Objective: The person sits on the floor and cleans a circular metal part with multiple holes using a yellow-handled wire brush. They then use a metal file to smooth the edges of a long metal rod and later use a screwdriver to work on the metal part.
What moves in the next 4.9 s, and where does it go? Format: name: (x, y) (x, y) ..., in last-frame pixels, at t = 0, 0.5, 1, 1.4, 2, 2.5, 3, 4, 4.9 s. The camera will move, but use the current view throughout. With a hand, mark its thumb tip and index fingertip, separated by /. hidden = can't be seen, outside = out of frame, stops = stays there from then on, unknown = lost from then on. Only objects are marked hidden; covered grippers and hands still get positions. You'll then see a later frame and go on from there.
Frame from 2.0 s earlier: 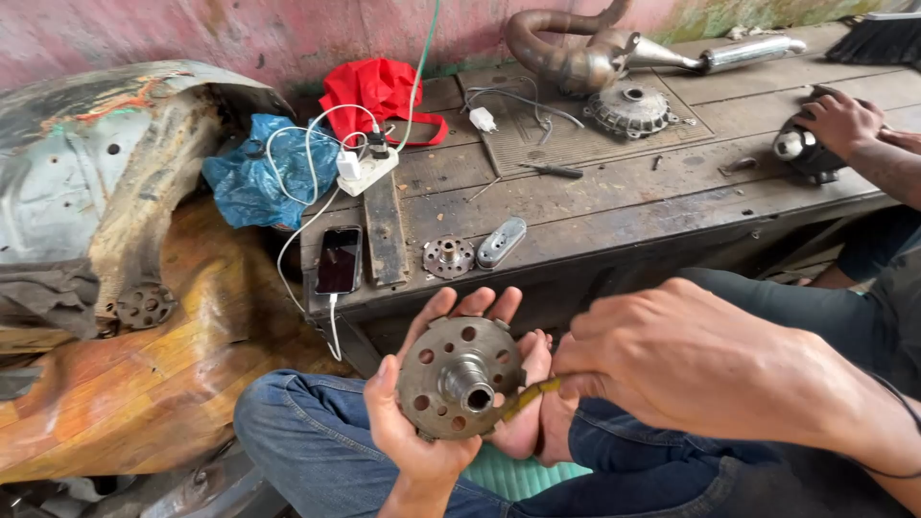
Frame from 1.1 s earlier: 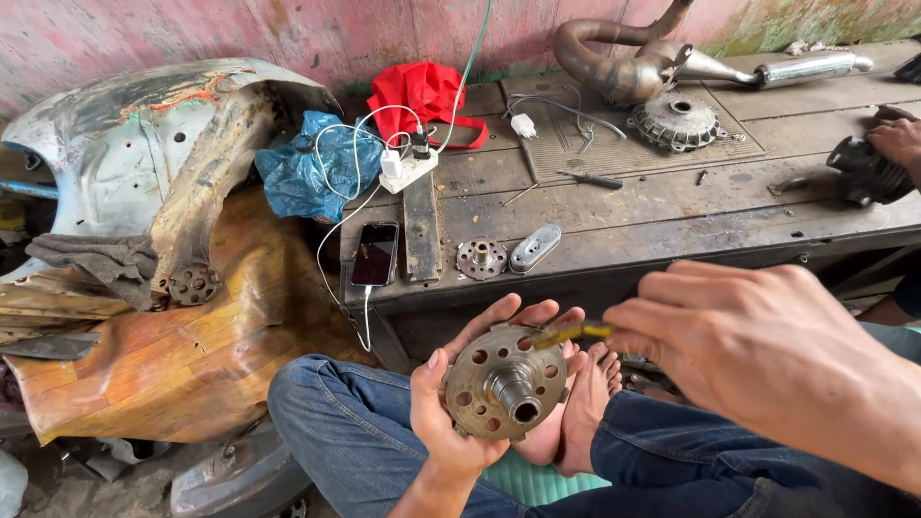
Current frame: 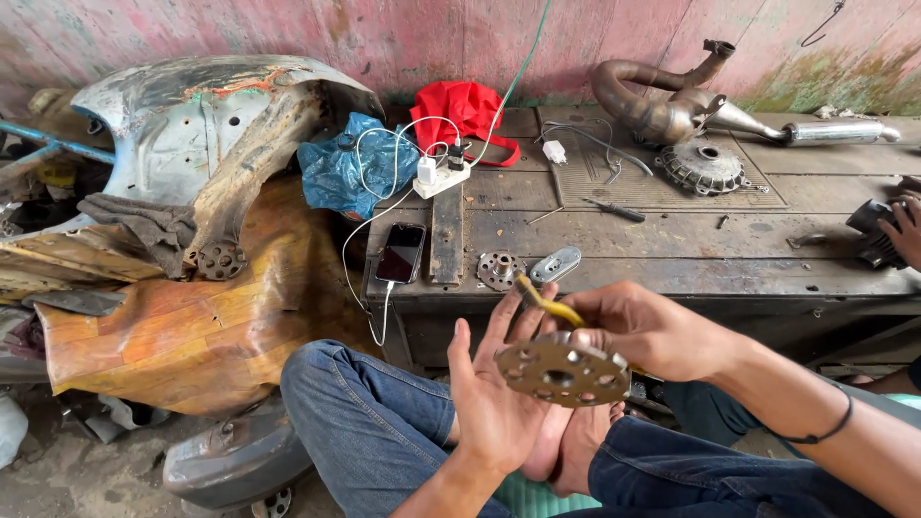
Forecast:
round metal clutch plate with holes: (561, 371) (523, 371) (501, 412) (470, 426) (440, 430) (441, 428) (447, 431) (444, 415) (460, 398)
yellow-handled wire brush: (558, 309) (601, 269) (591, 375) (545, 427) (525, 432) (522, 441) (520, 456) (549, 405) (527, 398)
left hand: (461, 323)/(520, 286) (456, 350)/(512, 302) (447, 402)/(489, 345) (427, 443)/(456, 362) (394, 463)/(418, 376) (405, 460)/(428, 382) (419, 465)/(438, 391) (386, 433)/(417, 360) (388, 392)/(443, 326)
right hand: (572, 345)/(547, 344) (620, 299)/(598, 281) (646, 384)/(640, 356) (649, 466)/(579, 408) (618, 452)/(576, 432) (612, 440)/(580, 439) (613, 478)/(568, 436) (608, 428)/(571, 399) (612, 434)/(559, 395)

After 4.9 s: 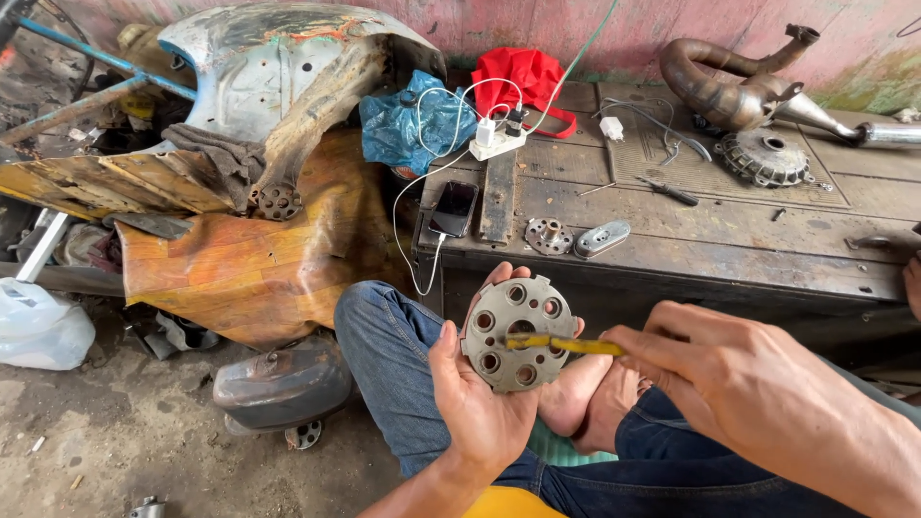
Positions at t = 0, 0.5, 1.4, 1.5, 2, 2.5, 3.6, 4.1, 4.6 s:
yellow-handled wire brush: (578, 345) (566, 368) (582, 369) (584, 375) (577, 403) (580, 394) (605, 369) (626, 333) (627, 332)
left hand: (451, 320)/(507, 267) (461, 322)/(519, 268) (466, 324)/(519, 275) (469, 326)/(518, 275) (452, 328)/(514, 276) (448, 328)/(514, 274) (435, 333)/(497, 276) (443, 335)/(506, 284) (446, 337)/(509, 285)
right hand: (661, 386)/(612, 345) (648, 417)/(609, 373) (650, 420)/(614, 395) (653, 425)/(608, 383) (658, 437)/(600, 405) (667, 438)/(617, 404) (689, 415)/(643, 381) (714, 365)/(685, 327) (730, 350)/(684, 320)

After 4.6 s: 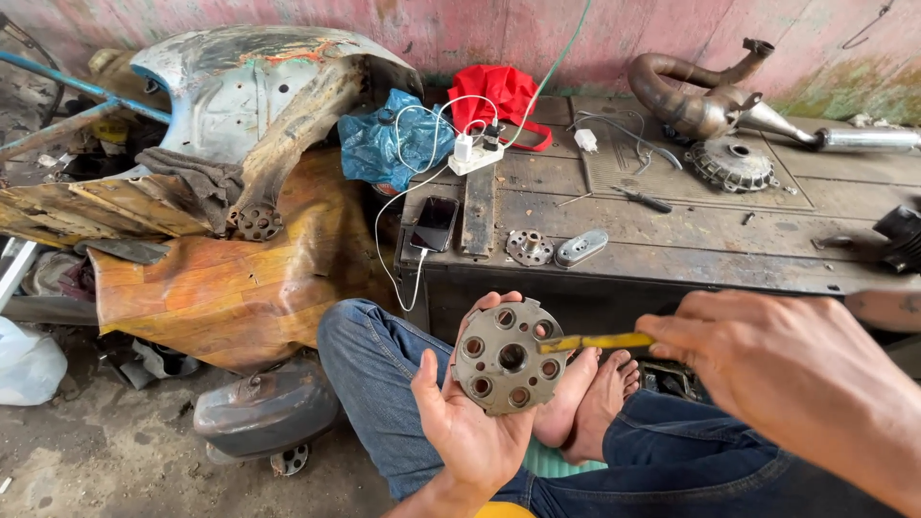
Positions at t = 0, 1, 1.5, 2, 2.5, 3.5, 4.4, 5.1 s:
round metal clutch plate with holes: (511, 357) (519, 363) (530, 382) (541, 418) (549, 418) (547, 413) (546, 419) (552, 407)
yellow-handled wire brush: (607, 341) (601, 332) (583, 337) (577, 376) (570, 392) (576, 427) (545, 395) (606, 391)
left hand: (430, 351)/(491, 297) (438, 357)/(503, 303) (459, 364)/(525, 316) (472, 385)/(542, 352) (479, 382)/(554, 350) (467, 377)/(554, 344) (465, 381)/(545, 350) (478, 374)/(548, 343)
right hand: (705, 356)/(661, 328) (704, 349)/(653, 319) (679, 358)/(633, 322) (676, 379)/(618, 359) (664, 398)/(608, 377) (651, 442)/(620, 416) (609, 447)/(583, 384) (626, 395)/(636, 374)

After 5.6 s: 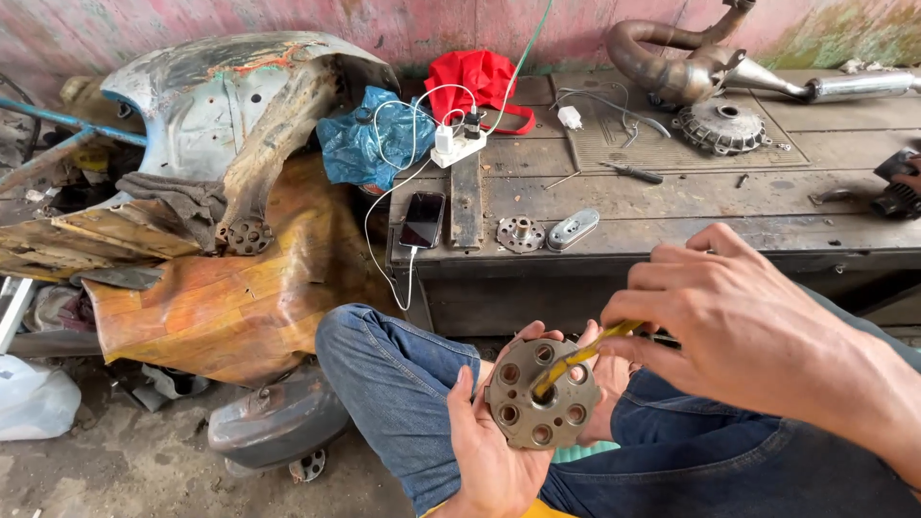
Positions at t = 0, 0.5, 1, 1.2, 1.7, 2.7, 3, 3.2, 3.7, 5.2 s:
round metal clutch plate with holes: (541, 393) (543, 394) (549, 396) (550, 396) (551, 399) (553, 399) (551, 397) (551, 397) (552, 398) (521, 391)
yellow-handled wire brush: (587, 351) (578, 344) (579, 337) (573, 352) (580, 356) (579, 369) (575, 358) (574, 371) (573, 360) outside
left hand: (468, 367)/(535, 327) (472, 365)/(541, 327) (479, 366)/(549, 330) (478, 366)/(550, 329) (476, 371)/(548, 335) (483, 370)/(552, 334) (480, 368)/(553, 333) (480, 368)/(551, 332) (482, 368)/(552, 334) (453, 373)/(517, 331)
right hand: (609, 354)/(617, 333) (608, 337)/(613, 326) (611, 333)/(616, 315) (591, 348)/(606, 336) (600, 352)/(608, 328) (595, 362)/(611, 348) (599, 344)/(612, 332) (594, 366)/(606, 347) (597, 359)/(609, 339) outside

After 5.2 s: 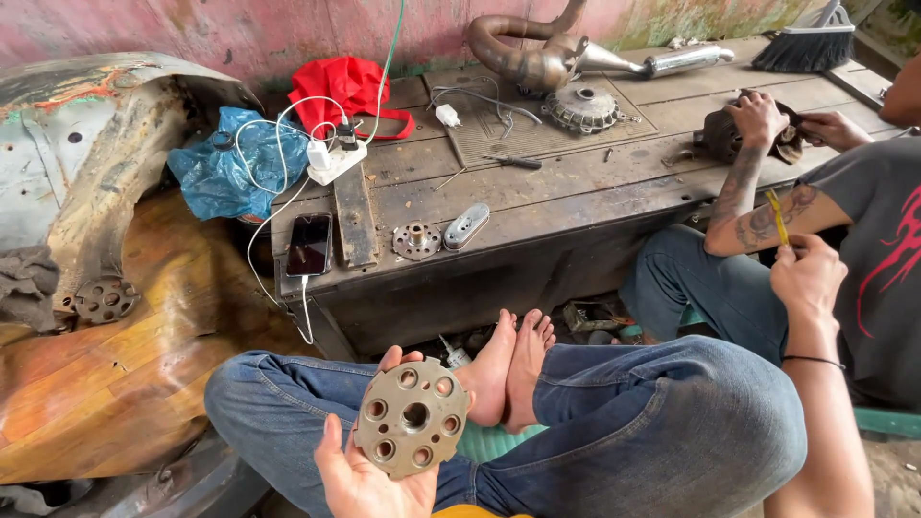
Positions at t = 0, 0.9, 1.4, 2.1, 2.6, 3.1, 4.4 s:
round metal clutch plate with holes: (412, 417) (421, 417) (413, 418) (407, 348) (409, 351) (397, 360) (368, 359)
yellow-handled wire brush: (779, 223) (701, 256) (457, 367) (418, 437) (425, 356) (429, 375) (424, 366)
left hand: (335, 417)/(398, 356) (345, 413)/(407, 354) (344, 407)/(401, 348) (357, 334)/(388, 294) (353, 341)/(390, 296) (320, 356)/(376, 300) (296, 380)/(331, 307)
right hand: (787, 251)/(792, 242) (741, 277)/(733, 277) (520, 348)/(487, 334) (500, 443)/(434, 418) (521, 385)/(449, 340) (517, 393)/(453, 353) (523, 376)/(446, 356)

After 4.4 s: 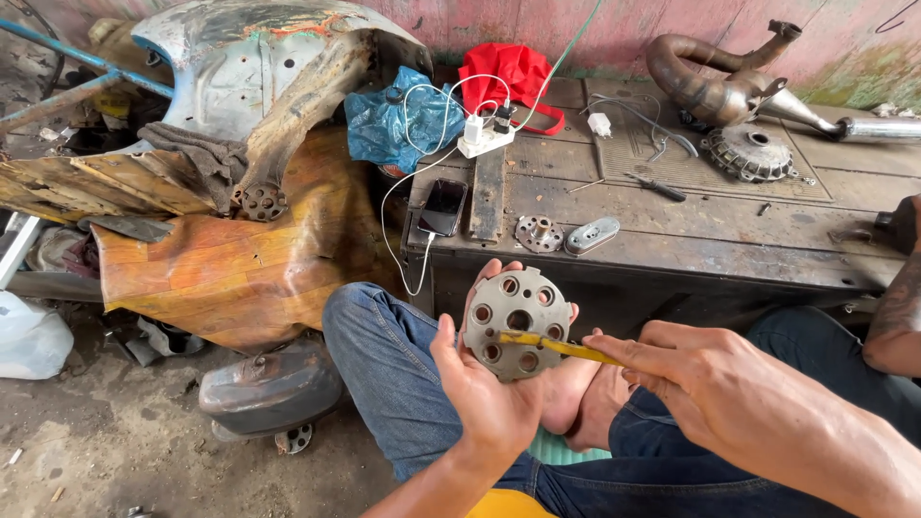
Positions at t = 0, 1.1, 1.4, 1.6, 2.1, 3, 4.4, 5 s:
round metal clutch plate with holes: (518, 322) (523, 335) (518, 334) (515, 334) (517, 336) (512, 333) (651, 318) (601, 394)
yellow-handled wire brush: (567, 348) (560, 368) (560, 369) (557, 370) (562, 368) (569, 363) (645, 275) (582, 367)
left hand: (452, 319)/(496, 264) (463, 333)/(499, 277) (442, 336)/(491, 277) (442, 337)/(485, 278) (441, 341)/(485, 280) (439, 340)/(482, 280) (488, 248)/(461, 206) (511, 344)/(552, 307)
right hand: (673, 394)/(593, 347) (666, 419)/(596, 376) (661, 416)/(590, 373) (662, 416)/(588, 369) (673, 406)/(590, 363) (669, 401)/(594, 361) (682, 303)/(692, 297) (661, 385)/(638, 369)

